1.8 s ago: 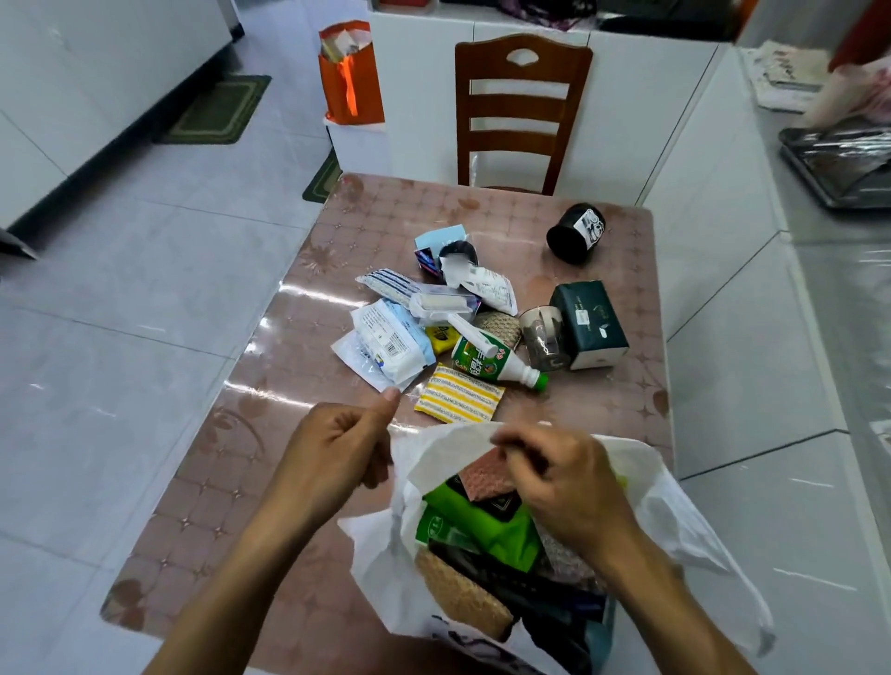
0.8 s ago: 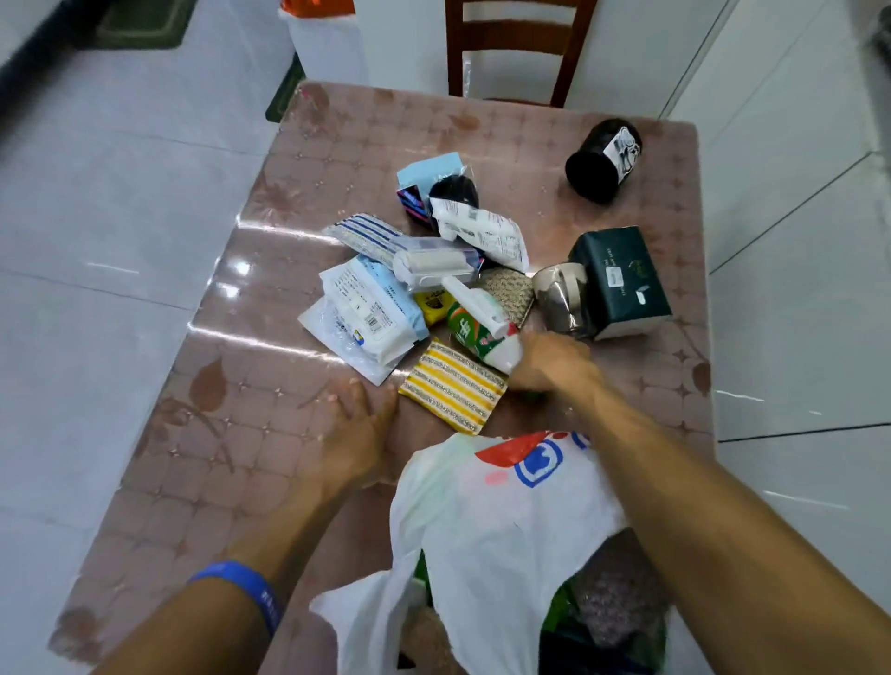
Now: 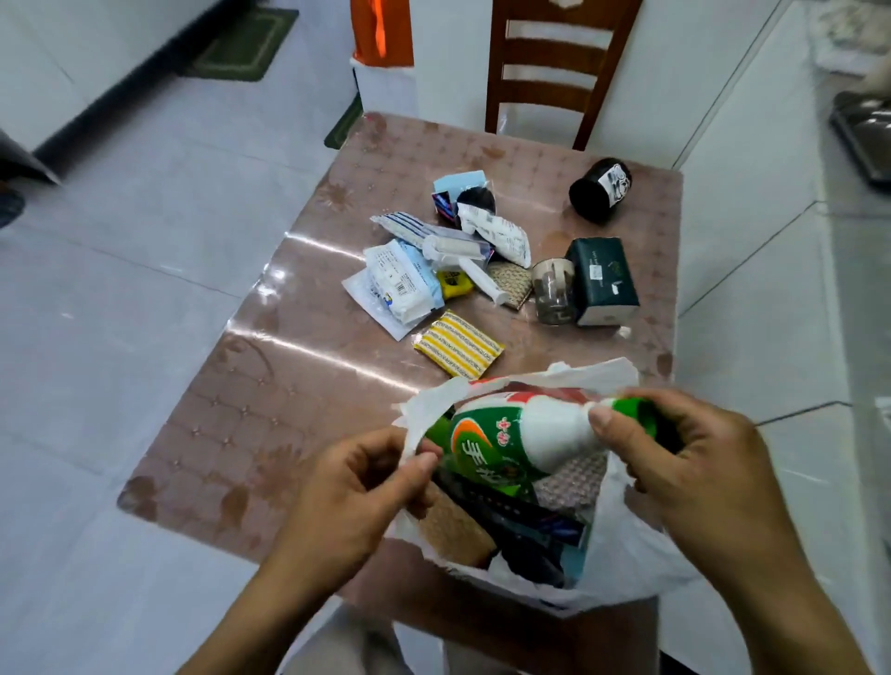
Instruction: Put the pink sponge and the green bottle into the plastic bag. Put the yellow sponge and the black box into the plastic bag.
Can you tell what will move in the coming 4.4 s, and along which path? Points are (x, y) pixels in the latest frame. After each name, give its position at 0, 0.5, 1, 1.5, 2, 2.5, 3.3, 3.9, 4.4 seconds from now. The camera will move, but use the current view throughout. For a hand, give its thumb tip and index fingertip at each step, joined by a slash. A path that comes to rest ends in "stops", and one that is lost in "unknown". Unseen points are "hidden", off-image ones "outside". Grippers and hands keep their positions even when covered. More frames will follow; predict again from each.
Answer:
white plastic shopping bag: (536, 494) (540, 492) (521, 504) (521, 504) (521, 504) (521, 504) (501, 512) (469, 505) (468, 459)
green and white bottle: (536, 436) (471, 430) (430, 505) stops
yellow striped sponge: (458, 347) (458, 347) (458, 347) (453, 343) (436, 351) (428, 359) (546, 536) (408, 380) (408, 380)
left hand: (436, 468)/(445, 465) (415, 366)/(444, 359) (370, 290)/(380, 341) (390, 416)/(383, 346) (391, 413)/(388, 345) (387, 402)/(402, 354) (397, 411)/(422, 402) (372, 366)/(382, 401) (295, 285)/(311, 277)
right hand: (594, 412)/(595, 418) (493, 467)/(473, 431) (510, 303)/(502, 301) (470, 357)/(481, 341) (479, 346)/(481, 341) (454, 357)/(455, 349) (545, 490)/(558, 478) (565, 506)/(592, 497) (707, 293)/(659, 336)

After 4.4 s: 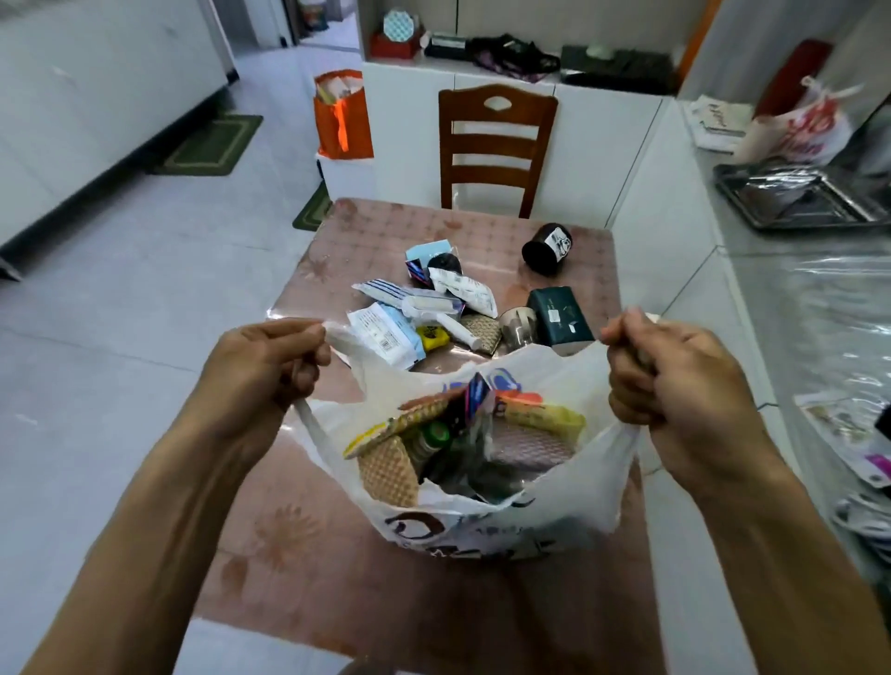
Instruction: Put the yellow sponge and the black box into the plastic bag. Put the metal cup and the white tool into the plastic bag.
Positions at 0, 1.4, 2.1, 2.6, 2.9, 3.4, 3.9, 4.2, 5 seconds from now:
white plastic shopping bag: (473, 459) (497, 400) (481, 440) (471, 463) (478, 457) (494, 449) (484, 456) (495, 460) (512, 464)
dark green-black box: (560, 317) hidden (583, 265) (548, 374) (552, 403) (576, 408) (564, 401) stops
shiny metallic cup: (519, 328) (519, 328) (519, 328) (519, 328) (519, 328) (519, 328) (582, 342) (561, 350) (485, 388)
left hand: (321, 334)/(334, 327) (489, 331)/(484, 320) (499, 353)/(524, 337) (493, 345)/(506, 348) (490, 350)/(522, 333) (538, 424)/(592, 409) (512, 406)/(528, 387) (430, 392)/(452, 357) (408, 356)/(460, 337)
right hand: (627, 309)/(600, 341) (512, 255)/(506, 256) (588, 282)/(617, 271) (546, 407)/(578, 363) (551, 436)/(582, 394) (653, 391)/(647, 364) (578, 361)/(601, 321) (552, 364)/(570, 329) (480, 381)/(497, 374)

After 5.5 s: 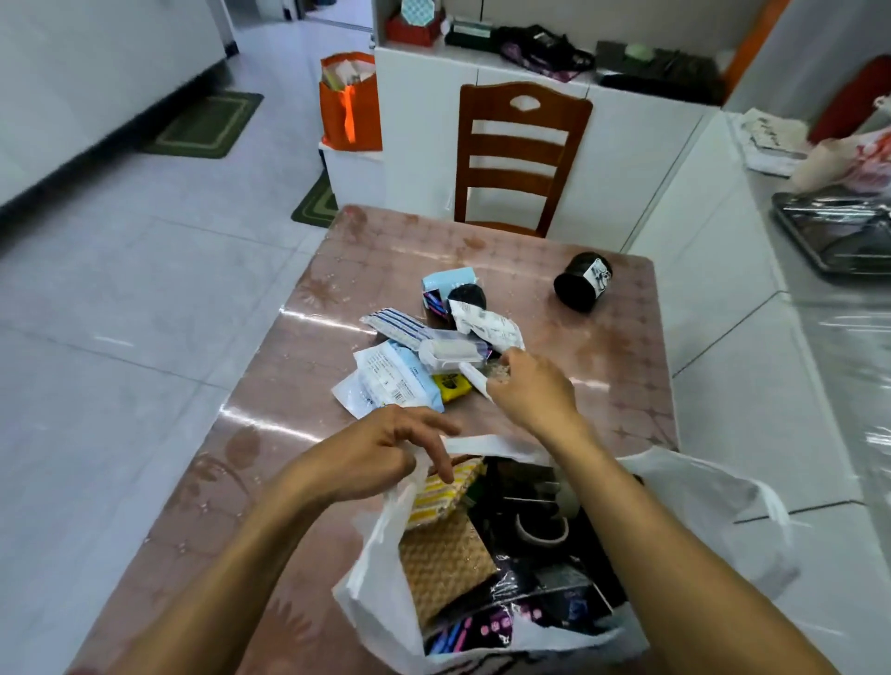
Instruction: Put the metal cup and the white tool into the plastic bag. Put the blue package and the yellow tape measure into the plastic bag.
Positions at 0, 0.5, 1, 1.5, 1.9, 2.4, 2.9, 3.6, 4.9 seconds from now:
white plastic shopping bag: (543, 557) (534, 545) (520, 542) (531, 552) (513, 556) stops
white lint roller: (455, 356) (482, 365) (494, 564) (460, 578) (444, 581) stops
blue and white soft package: (397, 379) (397, 379) (397, 379) (397, 379) (397, 379) (399, 384) (392, 397) (616, 406) (537, 548)
left hand: (392, 464)/(449, 482) (422, 492)/(457, 434) (449, 502)/(484, 410) (481, 535)/(507, 419) (377, 409)/(371, 399) (378, 507)/(368, 428) (375, 506)/(368, 417) (407, 455)/(393, 461) (379, 402)/(383, 398)
right hand: (490, 384)/(500, 378) (563, 400)/(560, 398) (607, 568)/(588, 541) (546, 587)/(536, 576) (491, 401)/(487, 402) (403, 389)/(413, 369) (386, 411)/(401, 392) (588, 481)/(600, 392) (561, 398)/(552, 396)

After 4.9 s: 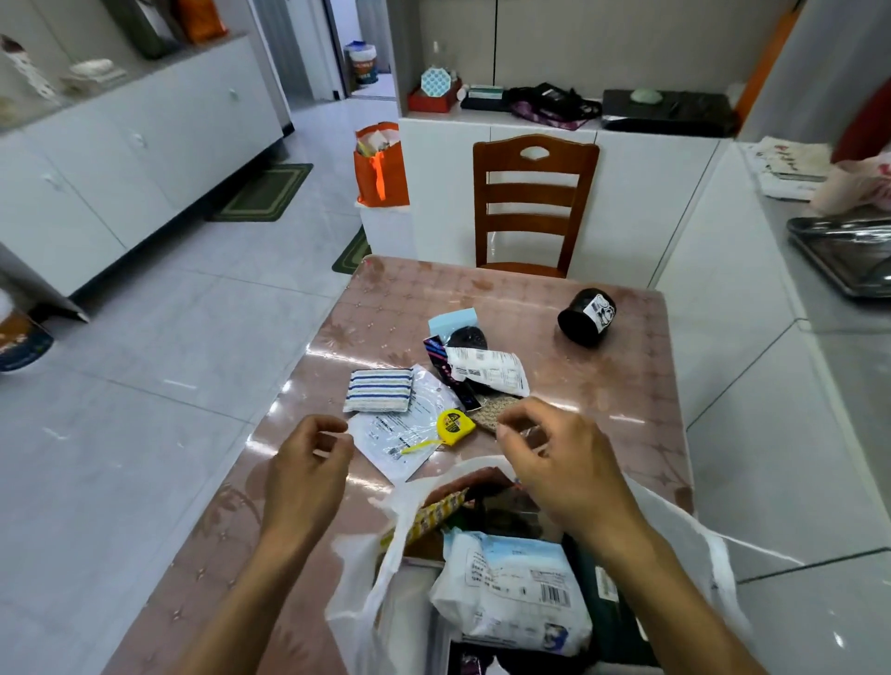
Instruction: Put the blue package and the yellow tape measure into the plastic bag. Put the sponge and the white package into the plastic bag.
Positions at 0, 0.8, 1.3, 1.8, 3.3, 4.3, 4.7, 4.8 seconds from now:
yellow tape measure: (454, 426) (450, 434) (455, 441) (522, 522) (548, 546) stops
gold woven sponge: (496, 413) (496, 413) (496, 413) (496, 413) (530, 385) (501, 515) stops
white package with colorful print: (489, 370) (489, 370) (489, 370) (489, 370) (489, 370) (489, 370) (489, 370) (467, 367)
left hand: (349, 432)/(352, 428) (403, 518)/(395, 445) (404, 515)/(392, 456) (447, 418)/(438, 438) (470, 446)/(464, 434) (411, 446)/(411, 415) (422, 479)/(424, 418) (427, 482)/(426, 417)
right hand: (503, 427)/(497, 425) (450, 420)/(446, 404) (455, 452)/(454, 421) (517, 549)/(497, 482) (542, 416)/(535, 399) (473, 380)/(469, 363) (492, 389)/(486, 341) (487, 396)/(481, 344)

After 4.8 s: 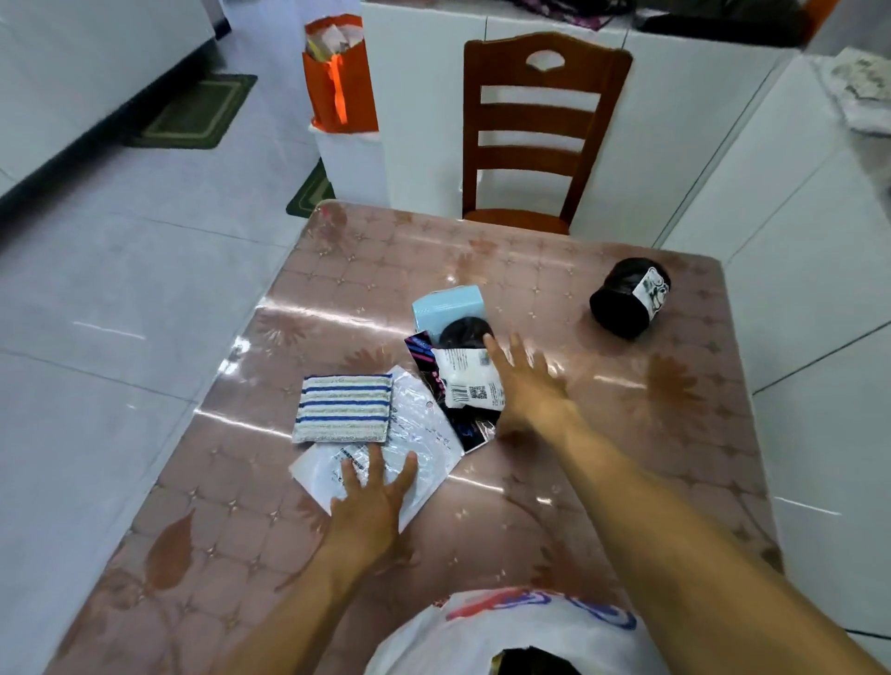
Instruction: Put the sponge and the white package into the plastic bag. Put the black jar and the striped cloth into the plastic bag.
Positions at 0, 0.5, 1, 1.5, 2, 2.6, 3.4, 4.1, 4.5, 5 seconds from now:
white plastic shopping bag: (515, 636) (515, 636) (515, 636) (501, 615) (508, 637) (551, 633) (586, 608) (586, 608) (586, 608) outside
white package with colorful print: (472, 379) (500, 404) hidden outside outside stops
black jar-shaped roll with white label: (629, 296) (629, 296) (629, 296) (629, 296) (629, 296) (629, 296) (629, 296) (602, 322) (698, 439) outside
right hand: (499, 418)/(491, 341) (513, 415)/(503, 412) outside outside outside outside (653, 416)/(650, 341) (587, 349)/(593, 293) (704, 473)/(685, 381) outside

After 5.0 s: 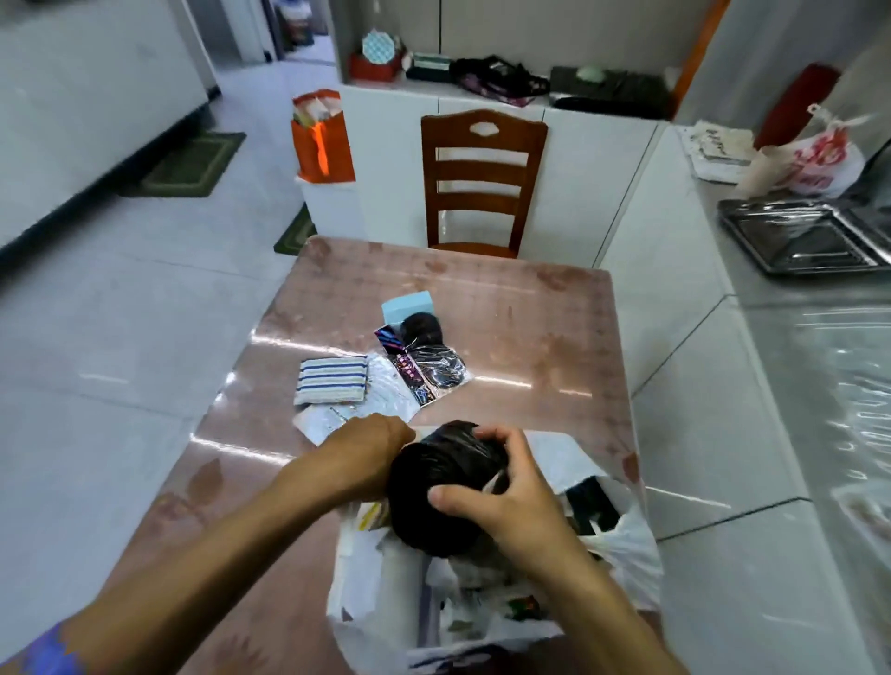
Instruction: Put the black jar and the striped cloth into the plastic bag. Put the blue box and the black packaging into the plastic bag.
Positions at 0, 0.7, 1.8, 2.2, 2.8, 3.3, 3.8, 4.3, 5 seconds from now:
white plastic shopping bag: (487, 564) (488, 540) (457, 492) (479, 527) (498, 554) (496, 542) (494, 549) (495, 542) (497, 472)
black jar-shaped roll with white label: (445, 487) (457, 462) (468, 449) stops
blue and white striped cloth pad: (331, 380) (331, 380) (331, 380) (331, 380) (331, 380) (267, 602) (387, 351) (584, 490) (577, 465)
flat white printed pouch: (362, 406) (362, 406) (372, 419) (345, 319) (480, 545) (484, 532) (479, 548) stops
left hand: (410, 475)/(410, 461) (418, 446)/(432, 403) (356, 415)/(335, 399) (334, 346)/(335, 332) (354, 491)/(352, 470) (304, 631)/(254, 588) (389, 390)/(384, 349) (558, 493)/(589, 486) (368, 408)/(365, 373)
right hand: (430, 505)/(463, 442) (420, 449)/(469, 416) (451, 420)/(448, 410) (446, 392)/(471, 344) (500, 538)/(499, 533) (498, 498)/(494, 462) (626, 447)/(615, 440) (672, 437)/(669, 414) (454, 310)/(454, 279)

